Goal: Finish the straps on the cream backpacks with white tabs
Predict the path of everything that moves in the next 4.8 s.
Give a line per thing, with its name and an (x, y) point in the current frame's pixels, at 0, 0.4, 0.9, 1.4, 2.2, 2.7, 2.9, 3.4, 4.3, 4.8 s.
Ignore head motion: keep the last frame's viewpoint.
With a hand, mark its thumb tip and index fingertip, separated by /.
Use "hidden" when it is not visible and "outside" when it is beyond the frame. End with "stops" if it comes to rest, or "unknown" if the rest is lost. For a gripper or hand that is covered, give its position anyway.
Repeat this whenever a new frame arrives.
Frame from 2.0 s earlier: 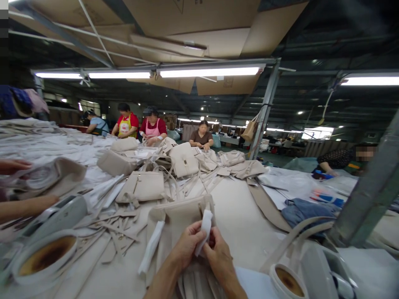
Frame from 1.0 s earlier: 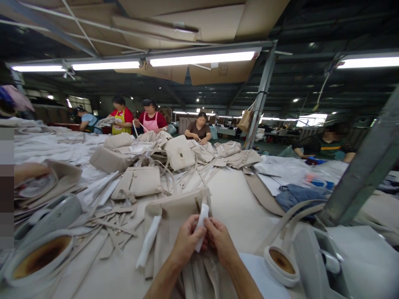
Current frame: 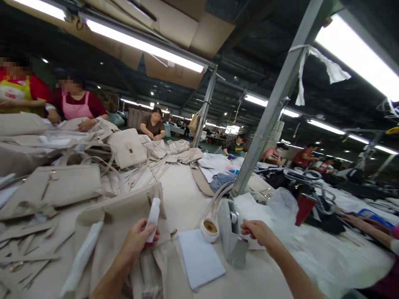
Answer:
left hand: (160, 223)/(155, 225) (158, 224)/(154, 225) (156, 227)/(155, 226) (157, 231)/(157, 228) (156, 236)/(156, 228) (155, 228)/(158, 226) (153, 227)/(157, 225) (152, 225)/(157, 220) (152, 224)/(134, 211) (154, 227)/(137, 205)
right hand: (242, 220)/(242, 229) (240, 227)/(247, 234) (198, 251)/(205, 259) (156, 230)/(161, 234) (154, 231)/(159, 237) (156, 232)/(157, 238) (151, 232)/(151, 237) (152, 229)/(157, 228) (154, 228)/(147, 222) (159, 211)/(149, 207)

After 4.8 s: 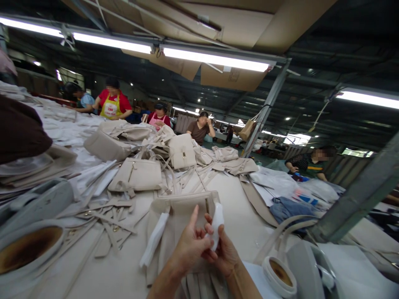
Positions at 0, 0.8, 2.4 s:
cream backpack: (185, 237) (192, 237) (196, 126)
white foam wrapping sheet: (217, 224) (223, 231) (221, 97)
left hand: (217, 242)/(194, 209) (195, 214)/(190, 204) (161, 92)/(161, 100)
right hand: (221, 225)/(207, 215) (228, 237)/(224, 231) (223, 106)/(224, 110)

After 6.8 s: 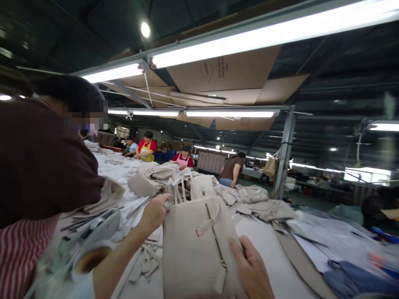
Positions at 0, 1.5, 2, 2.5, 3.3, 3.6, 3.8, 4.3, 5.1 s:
cream backpack: (199, 249) hidden hidden (201, 274) (200, 282) (202, 277) (201, 269) (203, 262) (203, 267)
white foam wrapping sheet: hidden outside outside outside (178, 283) (177, 274) (175, 266) (176, 260) (177, 258)
right hand: (231, 240)/(233, 253) outside outside unknown

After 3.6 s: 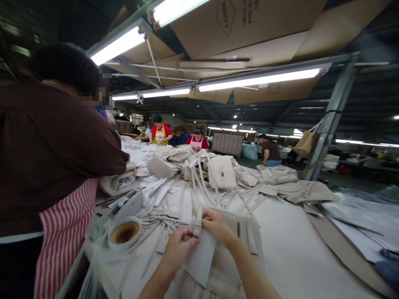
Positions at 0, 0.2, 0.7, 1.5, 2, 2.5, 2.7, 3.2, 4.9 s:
cream backpack: (228, 257) (226, 250) (229, 245) (228, 248) (230, 249) (229, 245) (227, 244) (228, 247) (233, 245)
white foam wrapping sheet: (201, 256) (198, 249) (199, 243) (200, 241) (202, 242) (197, 243) (198, 237) (197, 244) (199, 247)
left hand: (195, 241)/(197, 237) (196, 238)/(196, 238) (196, 222)/(198, 229) (203, 228)/(196, 240) (199, 219)/(197, 225) (204, 225)/(202, 224) (201, 224)/(201, 221) (202, 227)/(203, 225) (203, 226)/(202, 231)
right hand: (199, 222)/(200, 220) (206, 218)/(200, 222) (203, 221)/(200, 223) (203, 220)/(198, 220) (202, 221)/(199, 220) (198, 222)/(199, 223) (214, 220)/(201, 226) (203, 226)/(199, 230) (207, 224)/(204, 230)

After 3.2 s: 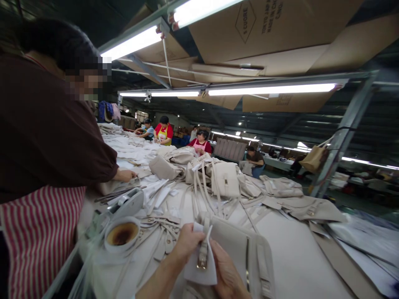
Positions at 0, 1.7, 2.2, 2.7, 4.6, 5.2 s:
cream backpack: (234, 264) (239, 262) (239, 268) (240, 274) (232, 278) (233, 271)
white foam wrapping sheet: (201, 257) (202, 261) (204, 261) (205, 242) (206, 250) (205, 251)
right hand: (207, 237)/(202, 240) (210, 234)/(207, 240) (211, 237)/(208, 247) (205, 250)/(203, 241) unknown

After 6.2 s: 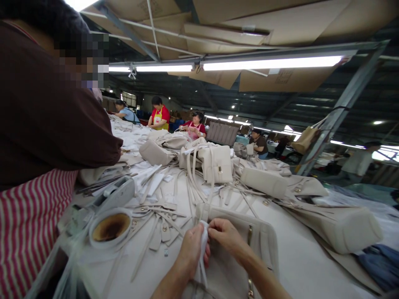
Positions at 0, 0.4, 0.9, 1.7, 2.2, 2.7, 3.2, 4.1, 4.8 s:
cream backpack: (237, 257) (235, 257) (235, 256) (233, 258) (233, 255) (235, 256) (236, 258) (238, 268) (234, 278)
white foam wrapping sheet: (203, 249) (204, 251) (204, 249) (203, 249) (204, 244) (206, 251) (213, 253) (209, 253) (202, 254)
left hand: (201, 218)/(209, 238) (203, 219)/(210, 242) (203, 220)/(207, 240) (202, 220)/(208, 241) (210, 229)/(211, 240) (202, 227)/(202, 235) (210, 245)/(215, 227) (210, 245)/(215, 257) (205, 246)/(212, 255)
right hand: (209, 231)/(208, 234) (208, 230)/(210, 233) (207, 227)/(207, 229) (209, 224)/(210, 238) (205, 220)/(206, 229) (206, 221)/(207, 232) (206, 220)/(209, 233) (208, 245)/(204, 230) (206, 267)/(202, 233)

